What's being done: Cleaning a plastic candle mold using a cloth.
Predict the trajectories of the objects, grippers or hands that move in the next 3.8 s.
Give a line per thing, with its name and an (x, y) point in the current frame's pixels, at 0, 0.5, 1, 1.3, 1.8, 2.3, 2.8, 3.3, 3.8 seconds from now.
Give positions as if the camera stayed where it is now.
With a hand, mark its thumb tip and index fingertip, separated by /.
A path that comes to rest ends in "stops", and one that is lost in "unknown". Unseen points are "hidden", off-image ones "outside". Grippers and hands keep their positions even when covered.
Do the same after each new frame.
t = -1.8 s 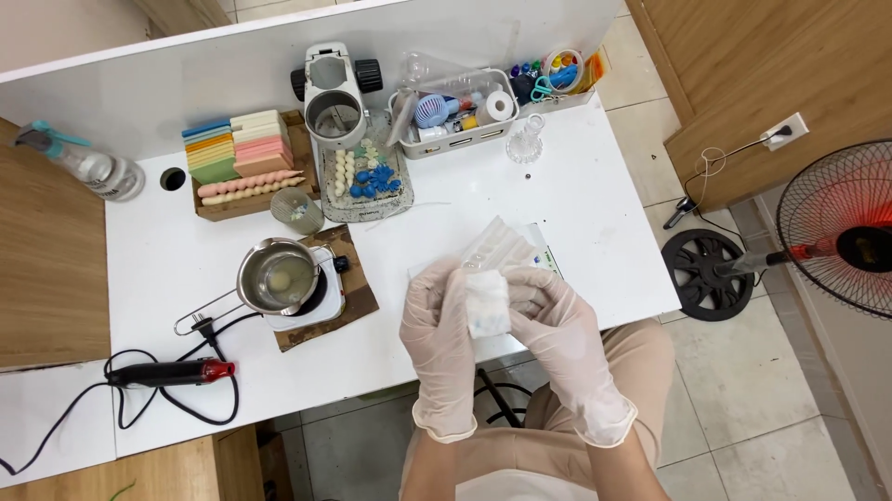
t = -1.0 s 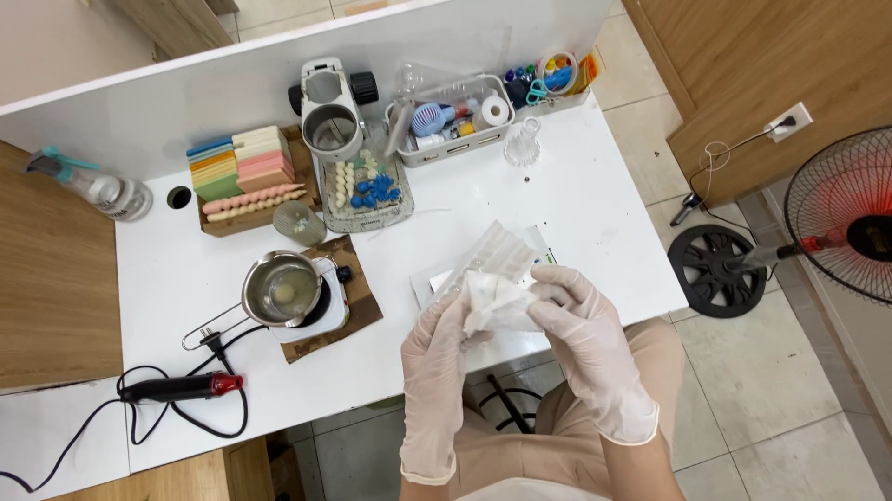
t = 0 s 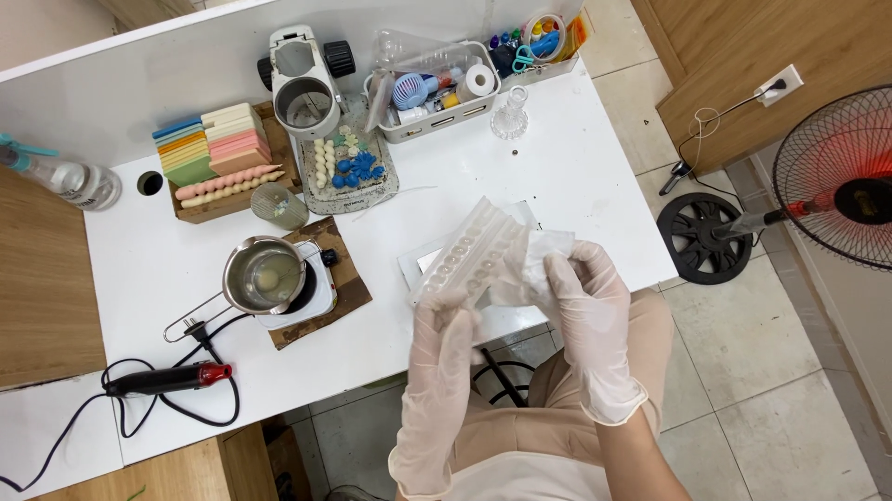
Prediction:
small white cloth: (541, 264) (527, 281) (489, 302) (490, 307) (491, 295) (492, 290) (482, 302) (483, 288) (480, 320)
left hand: (469, 321)/(465, 298) (504, 322)/(479, 273) (424, 309)/(462, 275) (465, 312)/(475, 280) (479, 308)/(483, 276) (473, 305)/(476, 281) (463, 304)/(465, 284) (473, 301)/(453, 269) (436, 305)/(444, 274)
right hand: (555, 259)/(551, 250) (559, 252)/(541, 237) (529, 330)/(522, 324) (517, 359)/(512, 354) (523, 292)/(529, 279) (517, 288)/(528, 255) (515, 284)/(531, 262) (494, 300)/(494, 261) (512, 346)/(501, 327)

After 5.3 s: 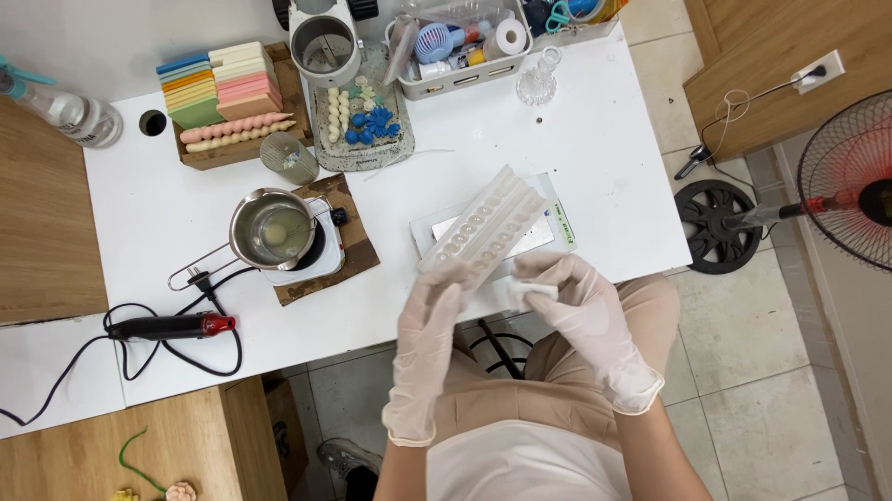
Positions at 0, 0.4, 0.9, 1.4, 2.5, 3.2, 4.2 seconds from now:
small white cloth: (532, 294) (546, 195) (496, 189) (483, 194) (458, 220) (439, 238) (430, 255)
left hand: (456, 291)/(456, 265) (418, 294)/(394, 268) (439, 288)/(430, 255) (435, 286)/(426, 254) (436, 286)/(425, 253) (437, 282)/(426, 254) (439, 279)/(433, 259)
right hand: (526, 298)/(532, 287) (529, 202)/(534, 183) (507, 197)/(495, 191) (490, 208)/(477, 202) (468, 224)/(463, 220) (451, 243)/(449, 235) (434, 257)/(437, 247)

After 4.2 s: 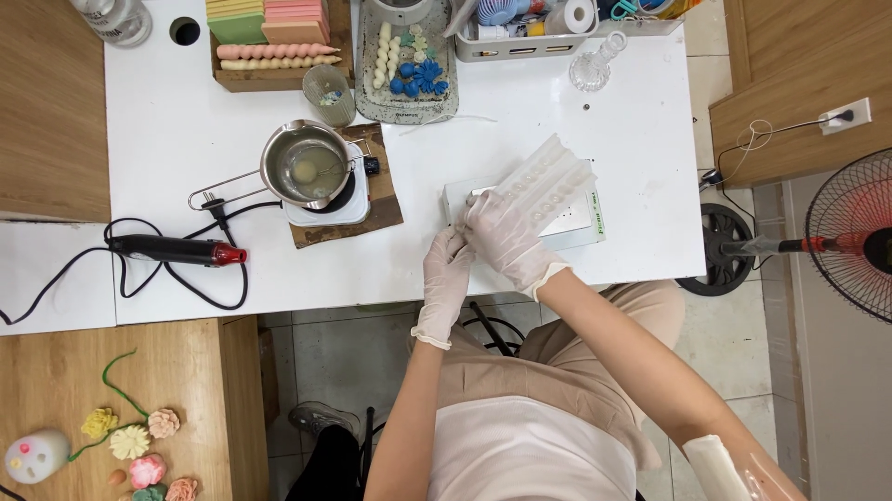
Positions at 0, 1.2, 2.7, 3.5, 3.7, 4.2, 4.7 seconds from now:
small white cloth: (467, 223) (538, 137) (525, 262) (578, 179) (552, 132) (532, 145) (534, 142)
left hand: (470, 248)/(466, 228) (469, 246)/(473, 246) (474, 232)/(474, 233) (503, 255)/(502, 259) (517, 271)/(512, 263) (519, 273)/(504, 256) (520, 274)/(498, 252)
right hand: (470, 225)/(475, 215) (540, 136)/(545, 142) (519, 273)/(517, 262) (565, 177)/(565, 183) (551, 126)/(555, 130) (531, 151)/(529, 147) (535, 148)/(533, 145)

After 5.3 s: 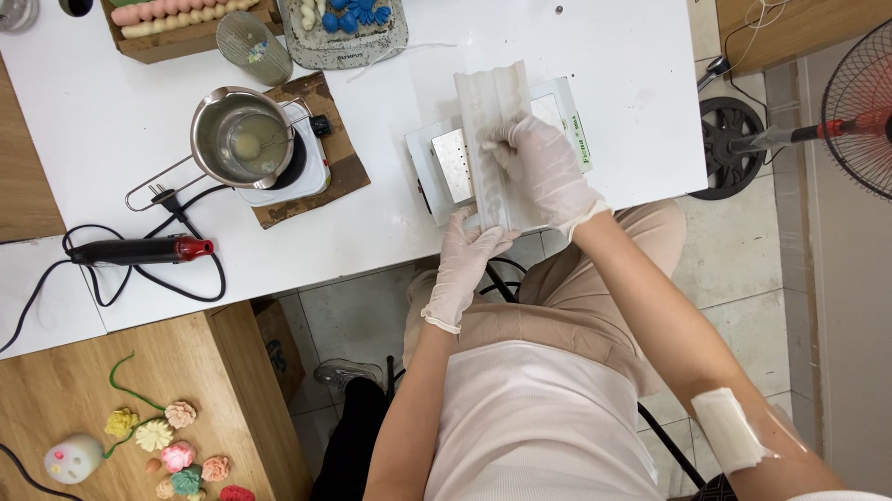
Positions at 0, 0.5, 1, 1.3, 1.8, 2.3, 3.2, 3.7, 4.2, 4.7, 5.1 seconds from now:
small white cloth: (495, 145) (503, 147) (501, 194) (507, 211) (500, 206) (509, 240) (505, 213) (529, 223) (496, 178) (504, 212) (505, 242)
translucent plastic candle mold: (500, 149) (496, 148) (494, 141) (497, 142) (489, 140) (486, 141) (481, 140) (487, 143) (489, 148) stops
left hand: (496, 229)/(478, 207) (495, 229)/(481, 207) (496, 229)/(474, 206) (493, 228)/(480, 208) (490, 229)/(492, 217) (482, 232)/(482, 214) (458, 209)/(482, 201) stops
right hand: (488, 149)/(496, 146) (502, 154)/(507, 149) (501, 194)/(510, 190) (503, 211)/(508, 206) (505, 211)/(499, 198) (514, 243)/(509, 233) (507, 221)/(505, 206) (521, 230)/(522, 221) (488, 173)/(505, 176) (502, 221)/(504, 214) (511, 244)/(511, 237)

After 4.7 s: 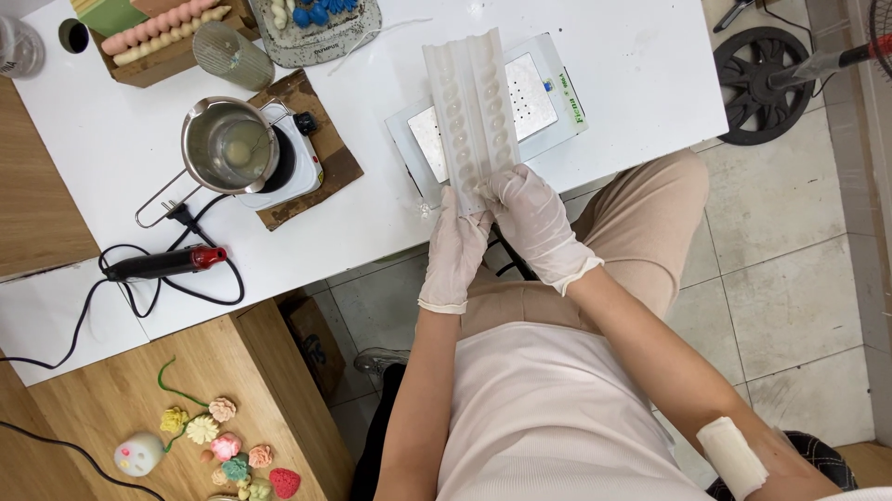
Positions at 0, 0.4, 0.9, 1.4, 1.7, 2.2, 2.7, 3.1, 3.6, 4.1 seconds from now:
small white cloth: (488, 191) (492, 221) (490, 153) (494, 203) (493, 234) (512, 123) (471, 103) (480, 154) (490, 238) (518, 263)
translucent plastic candle mold: (472, 121) (477, 123) (477, 123) (480, 124) (480, 134) (474, 156) (473, 175) (476, 171) (481, 167) (471, 169)
left hand: (445, 188)/(467, 175) (448, 187)/(468, 172) (446, 188)/(466, 175) (449, 190)/(467, 175) (446, 194)/(466, 180) (436, 210)/(453, 195) (432, 210)/(472, 192) (438, 205)/(470, 190) (439, 202)/(475, 188) (418, 206)/(451, 187)
right hand: (488, 200)/(488, 193) (499, 223)/(498, 216) (478, 150)/(492, 150) (492, 199)/(503, 203) (494, 239)/(502, 236) (499, 131)/(508, 122) (469, 101)/(476, 98) (476, 159)/(487, 157) (491, 240)/(505, 237) (511, 261)/(516, 248)

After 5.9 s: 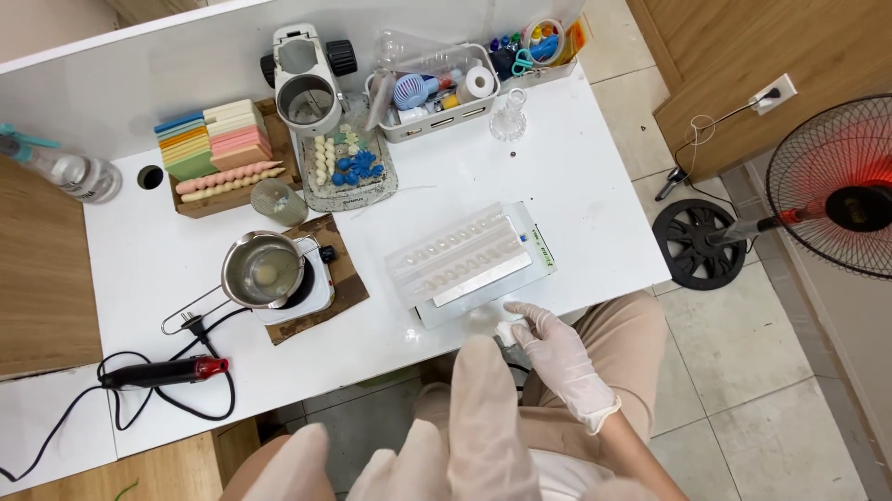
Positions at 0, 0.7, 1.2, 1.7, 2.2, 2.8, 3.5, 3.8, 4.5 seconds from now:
small white cloth: (507, 330) (536, 308) (546, 295) (571, 267) (560, 271) (552, 319) (589, 239) (584, 247) (570, 265)
translucent plastic candle mold: (456, 255) (456, 255) (468, 260) (471, 257) (480, 261) (476, 262) (477, 266) (480, 266) (486, 269)
left hand: (407, 494)/(391, 405) (384, 294)/(366, 281) (416, 287)/(412, 272) (421, 279)/(405, 264) (436, 275)/(389, 268) (481, 305)/(399, 256) (473, 293)/(408, 266) (475, 297)/(405, 268) (483, 305)/(412, 269)
right hand: (515, 331)/(512, 307) (532, 308)/(530, 291) (547, 303)/(551, 297) (569, 270)/(568, 247) (573, 269)/(562, 259) (552, 306)/(542, 301) (595, 229)/(589, 226) (564, 254)/(551, 253) (582, 251)/(578, 251)

